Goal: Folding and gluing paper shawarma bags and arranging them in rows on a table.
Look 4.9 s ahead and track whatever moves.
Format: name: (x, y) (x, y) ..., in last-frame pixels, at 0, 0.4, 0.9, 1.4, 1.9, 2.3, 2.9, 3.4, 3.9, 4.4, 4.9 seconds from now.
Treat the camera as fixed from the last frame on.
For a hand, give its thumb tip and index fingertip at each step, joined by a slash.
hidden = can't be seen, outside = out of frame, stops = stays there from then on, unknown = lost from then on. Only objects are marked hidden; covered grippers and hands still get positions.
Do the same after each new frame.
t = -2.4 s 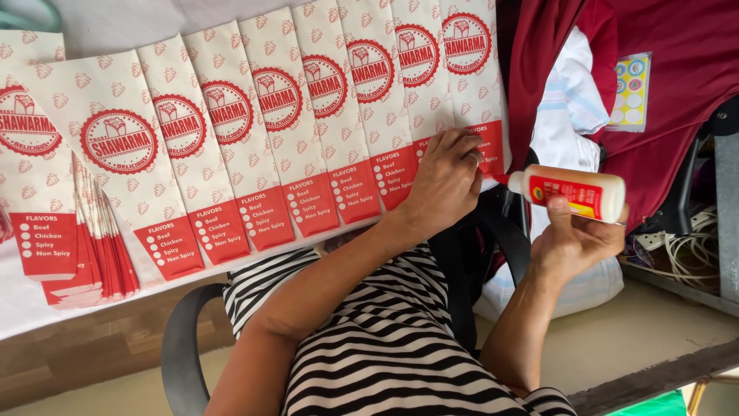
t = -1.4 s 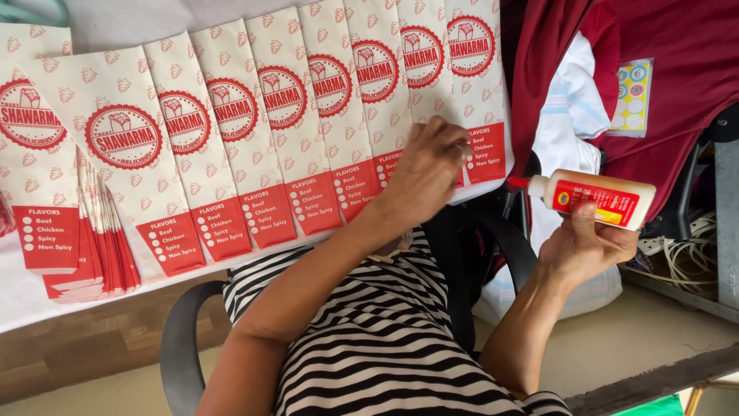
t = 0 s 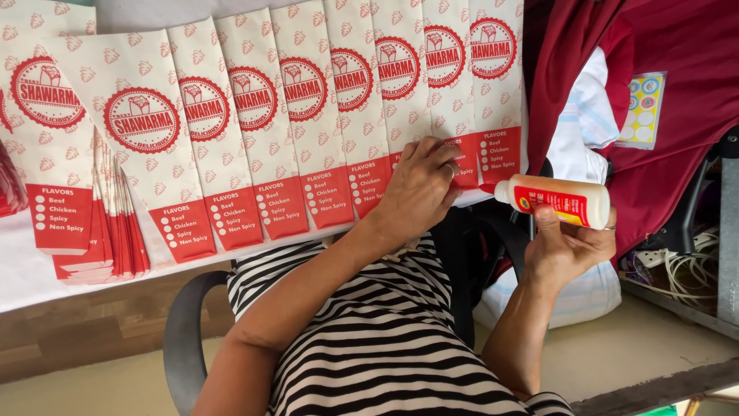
white glue bottle with red label: (554, 200) (516, 198) (525, 198) (518, 200) (466, 205) (503, 205) (514, 204) (456, 206) (447, 206) (421, 213) (460, 206)
left hand: (456, 191)/(454, 171) (446, 176)/(454, 172) (444, 172)/(453, 172) (413, 196)/(414, 187) (410, 211)/(414, 186) (413, 198)/(415, 184) (405, 186)/(414, 187) (369, 219)/(367, 200) (373, 221)/(366, 199) (359, 201)/(363, 201) (334, 202)/(340, 204)
right hand: (542, 207)/(579, 199) (509, 208)/(545, 198) (513, 204)/(546, 198) (511, 209)/(544, 193) (455, 217)/(488, 198) (496, 218)/(528, 204) (506, 213)/(539, 198) (450, 217)/(480, 197) (437, 219)/(467, 200) (417, 226)/(443, 208) (452, 213)/(486, 191)

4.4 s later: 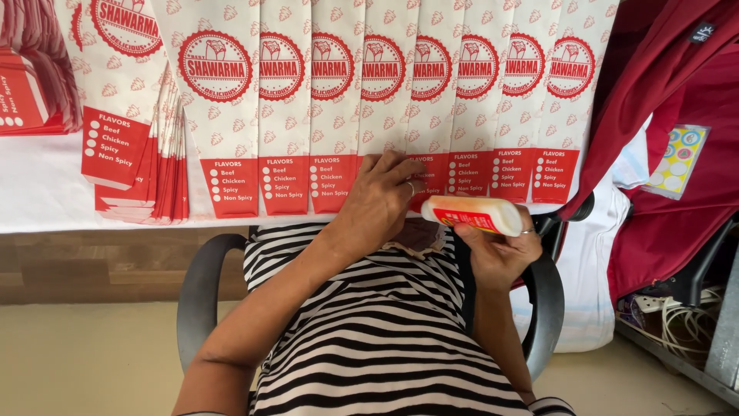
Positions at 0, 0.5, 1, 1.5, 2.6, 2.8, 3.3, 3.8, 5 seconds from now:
white glue bottle with red label: (471, 215) (512, 215) (434, 207) (465, 211) (399, 204) (370, 205) (411, 205) (405, 205) (357, 204)
left hand: (416, 191)/(420, 192) (396, 187)/(401, 190) (371, 220)/(375, 195) (374, 207)/(375, 192) (322, 219)/(321, 200) (321, 228)/(320, 200) (325, 212)/(320, 198) (307, 198)/(319, 199) (279, 222)/(273, 204)
right hand: (466, 227)/(494, 214) (504, 221)/(542, 206) (423, 221)/(450, 202) (458, 221)/(485, 204) (395, 217)/(419, 195) (364, 218)/(384, 192) (408, 219)/(431, 197) (397, 216)/(421, 196) (353, 219)/(373, 191)

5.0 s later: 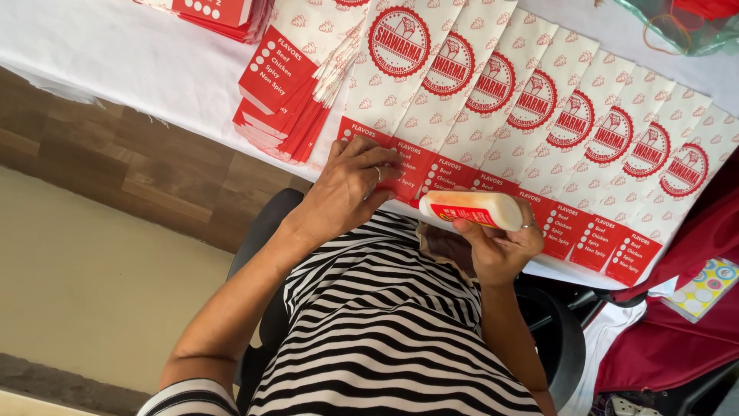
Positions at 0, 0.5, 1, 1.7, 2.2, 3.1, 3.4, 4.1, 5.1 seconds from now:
white glue bottle with red label: (470, 209) (435, 193) (478, 206) (377, 167) (418, 183) (382, 169) (416, 180) (472, 206) (445, 199)
left hand: (392, 197)/(399, 179) (383, 175)/(402, 179) (370, 165)/(385, 166) (335, 188)/(348, 156) (347, 178)/(350, 153) (330, 167)/(350, 147) (329, 169)/(350, 148) (388, 190)/(399, 179) (381, 174)/(402, 179)
right hand: (461, 221)/(490, 204) (417, 203)/(444, 184) (470, 217)/(500, 202) (372, 184)/(396, 162) (417, 197)/(441, 176) (382, 185)/(406, 165) (409, 193)/(437, 172) (462, 216)/(496, 202) (433, 210)/(463, 198)

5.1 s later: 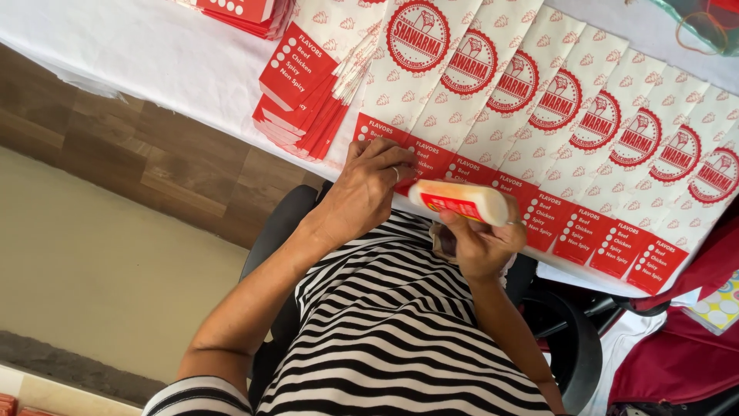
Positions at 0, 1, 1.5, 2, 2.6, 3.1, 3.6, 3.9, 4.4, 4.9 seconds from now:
white glue bottle with red label: (457, 201) (702, 237) outside outside hidden hidden hidden hidden hidden hidden
red and white shawarma paper bag: (696, 203) (696, 203) (696, 203) (696, 203) (717, 208) (708, 209) stops
left hand: (393, 175)/(414, 180) (432, 178)/(451, 181) (461, 183)/(486, 182) (579, 237)/(601, 233) (667, 290)/(680, 285) (646, 291)/(652, 284) (659, 284)/(647, 277) (651, 280)/(654, 276) (659, 288)/(661, 274) (637, 279)/(652, 267)
right hand: (445, 211)/(475, 200) (698, 241)/(700, 254) (729, 45)/outside (738, 18)/outside (686, 302)/(700, 295) (692, 305)/(700, 300) (692, 295)/(698, 296) (697, 292)/(722, 296) (685, 287)/(707, 291) (685, 286)/(711, 290)

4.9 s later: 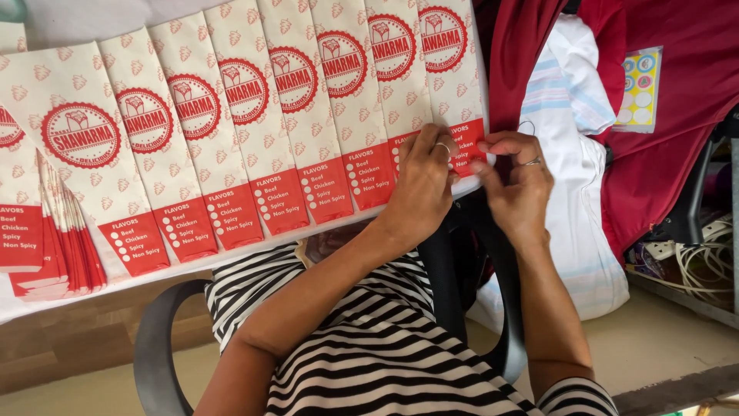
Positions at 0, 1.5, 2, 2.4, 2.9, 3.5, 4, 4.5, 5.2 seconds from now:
left hand: (455, 174)/(453, 156) (405, 197)/(411, 180) (408, 200)/(408, 194) (412, 189)/(408, 189) (406, 192)/(411, 183) (405, 190)/(410, 177) (412, 186)/(409, 173) (360, 222)/(358, 204) (363, 215)/(362, 213)
right hand: (472, 159)/(492, 148) (421, 195)/(418, 179) (434, 191)/(432, 187) (429, 183)/(438, 185) (430, 174)/(438, 174) (416, 180)/(434, 173) (428, 178)/(438, 174) (380, 209)/(378, 197) (385, 205)/(380, 203)

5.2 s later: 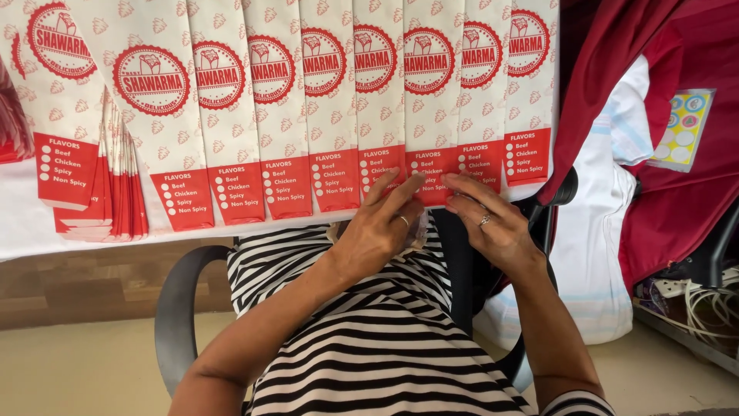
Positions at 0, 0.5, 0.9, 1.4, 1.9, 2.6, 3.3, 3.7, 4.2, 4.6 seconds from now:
left hand: (421, 207)/(420, 205) (420, 197)/(414, 198) (415, 195)/(415, 189) (422, 194)/(417, 188) (414, 196)/(419, 190) (423, 193)/(421, 184) (420, 192)/(421, 184) (419, 192)/(420, 185) (416, 192)/(421, 183) (410, 196)/(422, 187)
right hand: (447, 200)/(444, 197) (443, 188)/(449, 188) (443, 183)/(446, 175) (447, 183)/(445, 177) (443, 183)/(444, 176) (444, 181)/(447, 172) (450, 181)/(447, 173) (450, 181)/(446, 174) (440, 187)/(439, 181) (441, 189)/(430, 184)

